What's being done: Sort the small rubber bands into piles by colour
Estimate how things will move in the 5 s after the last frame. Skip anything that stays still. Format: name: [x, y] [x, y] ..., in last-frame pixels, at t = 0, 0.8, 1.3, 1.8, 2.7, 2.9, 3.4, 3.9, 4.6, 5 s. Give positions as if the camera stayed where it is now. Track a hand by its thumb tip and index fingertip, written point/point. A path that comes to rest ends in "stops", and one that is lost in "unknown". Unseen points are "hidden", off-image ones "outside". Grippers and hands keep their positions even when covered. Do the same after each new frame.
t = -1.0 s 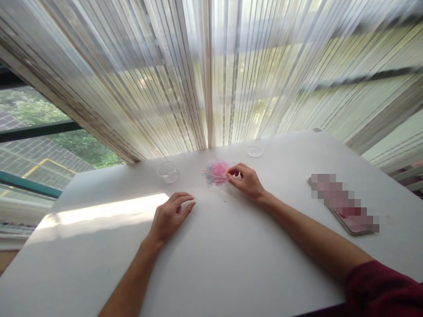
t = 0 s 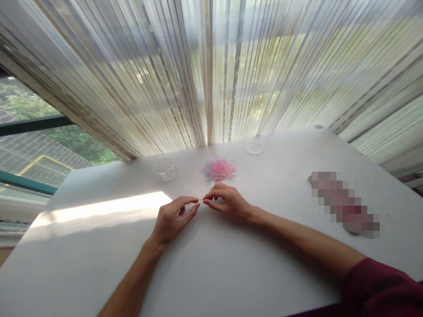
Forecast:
small yellow rubber band: [202, 202] [187, 199] [189, 199] [189, 199] hidden hidden hidden hidden hidden hidden
small pale yellow rubber band: hidden hidden hidden hidden [224, 169] [224, 169] [202, 203] [185, 195] [187, 195] hidden
left hand: [197, 206]/[198, 202] [184, 200]/[184, 198] [187, 204]/[185, 195] [185, 201]/[184, 194] [190, 203]/[191, 198] [190, 203]/[191, 197] [197, 207]/[201, 201] [182, 198]/[182, 195] [184, 198]/[185, 196] [189, 203]/[188, 195]
right hand: [205, 201]/[203, 203] [209, 197]/[207, 199] [236, 165]/[232, 165] [228, 173]/[228, 173] [226, 171]/[226, 172] [225, 170]/[225, 172] [206, 204]/[206, 205] [210, 196]/[209, 198] [211, 197]/[209, 198] [211, 195]/[207, 195]

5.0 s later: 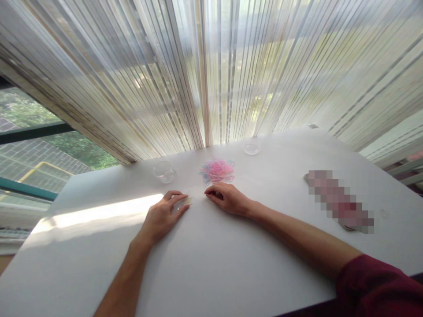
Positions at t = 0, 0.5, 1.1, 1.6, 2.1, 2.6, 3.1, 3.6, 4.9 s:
left hand: [187, 205]/[187, 197] [187, 202]/[186, 193] [188, 203]/[191, 199] [185, 198]/[184, 197] [187, 206]/[189, 193] [188, 205]/[189, 196] [187, 205]/[188, 197] [186, 205]/[189, 199] [185, 196]/[186, 193]
right hand: [209, 196]/[205, 196] [209, 195]/[206, 196] [203, 201]/[202, 200] [204, 198]/[204, 200] [205, 198]/[204, 201] [205, 198]/[204, 200] [207, 192]/[206, 195] [239, 159]/[234, 159] [239, 156]/[237, 159]

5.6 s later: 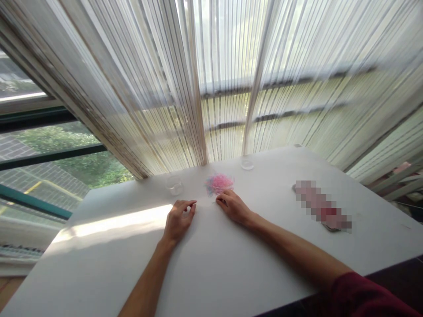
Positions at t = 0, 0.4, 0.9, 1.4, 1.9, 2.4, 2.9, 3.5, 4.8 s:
small blue rubber band: hidden hidden hidden [231, 173] [221, 203] stops
left hand: [194, 206]/[196, 202] [192, 205]/[195, 202] [190, 203]/[191, 201] [217, 219]/[218, 216] [216, 216]/[214, 216] [217, 213]/[216, 208] [214, 208]/[217, 206] [214, 208]/[215, 206] [215, 172]/[217, 172]
right hand: [217, 201]/[216, 203] [228, 190]/[223, 189] [236, 174]/[231, 173] [233, 173]/[231, 174] [224, 207]/[221, 207] [224, 211]/[221, 208] [231, 198]/[229, 200] [233, 185]/[230, 185] [235, 183]/[240, 194]

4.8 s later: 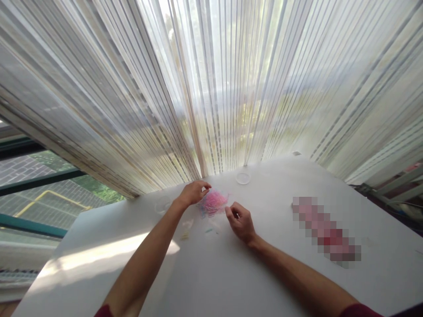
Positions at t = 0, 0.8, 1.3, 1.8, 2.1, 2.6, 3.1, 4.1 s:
small light blue rubber band: hidden hidden [217, 188] [216, 194] [212, 224] [211, 228] [209, 229] [210, 225]
left hand: [207, 191]/[210, 189] [215, 185]/[216, 186] [216, 188]/[214, 188] [215, 194]/[214, 197] [210, 226]/[210, 227] [206, 240]/[206, 232] [205, 233]/[205, 232] [206, 231]/[208, 224]
right hand: [226, 207]/[232, 219] [234, 200]/[237, 212] [233, 200]/[237, 213] [227, 204]/[230, 213] [221, 213]/[221, 217] [218, 229]/[213, 227] [215, 231]/[213, 232] [213, 230]/[211, 229]

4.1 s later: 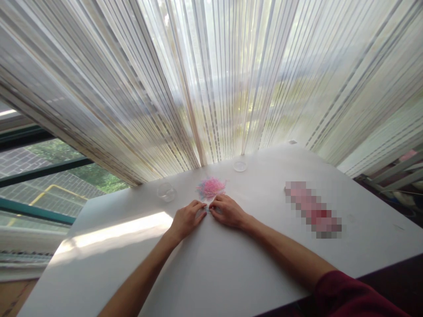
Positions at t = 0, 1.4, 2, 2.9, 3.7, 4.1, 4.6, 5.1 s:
small blue rubber band: hidden hidden hidden [220, 177] [212, 196] [207, 209] stops
left hand: [204, 213]/[206, 206] [173, 207]/[174, 205] [169, 214]/[171, 211] [169, 213]/[171, 211] [176, 218]/[179, 214] stops
right hand: [211, 211]/[209, 210] [210, 210]/[208, 210] [207, 208]/[206, 208] [223, 178]/[220, 179] [215, 196]/[215, 198] [209, 212]/[208, 212] [208, 212]/[203, 206] [207, 213]/[203, 206]

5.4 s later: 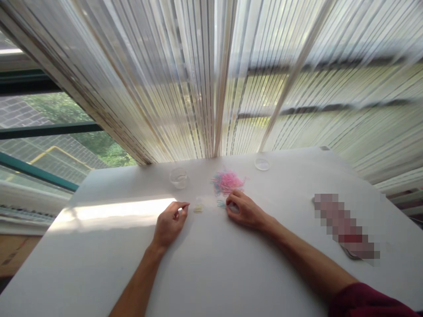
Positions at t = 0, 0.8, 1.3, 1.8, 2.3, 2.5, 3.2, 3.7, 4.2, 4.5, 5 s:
small yellow rubber band: hidden hidden hidden hidden hidden hidden hidden [222, 181] [204, 198] [212, 207] [211, 207]
left hand: [186, 208]/[189, 206] [187, 208]/[190, 206] [187, 207]/[189, 206] [188, 208]/[189, 205] [187, 208]/[189, 206] [187, 208]/[189, 205] [227, 190]/[226, 188] [221, 184]/[219, 183] [205, 198]/[202, 197] [210, 208]/[208, 206] [209, 207]/[207, 207]
right hand: [230, 209]/[227, 208] [224, 209]/[220, 202] [223, 207]/[220, 207] [225, 203]/[222, 203] [224, 204]/[221, 204] [234, 192]/[231, 195] [236, 188]/[235, 188] [237, 187]/[235, 188] [237, 187]/[235, 187] [226, 206]/[222, 201] [224, 208]/[219, 209]

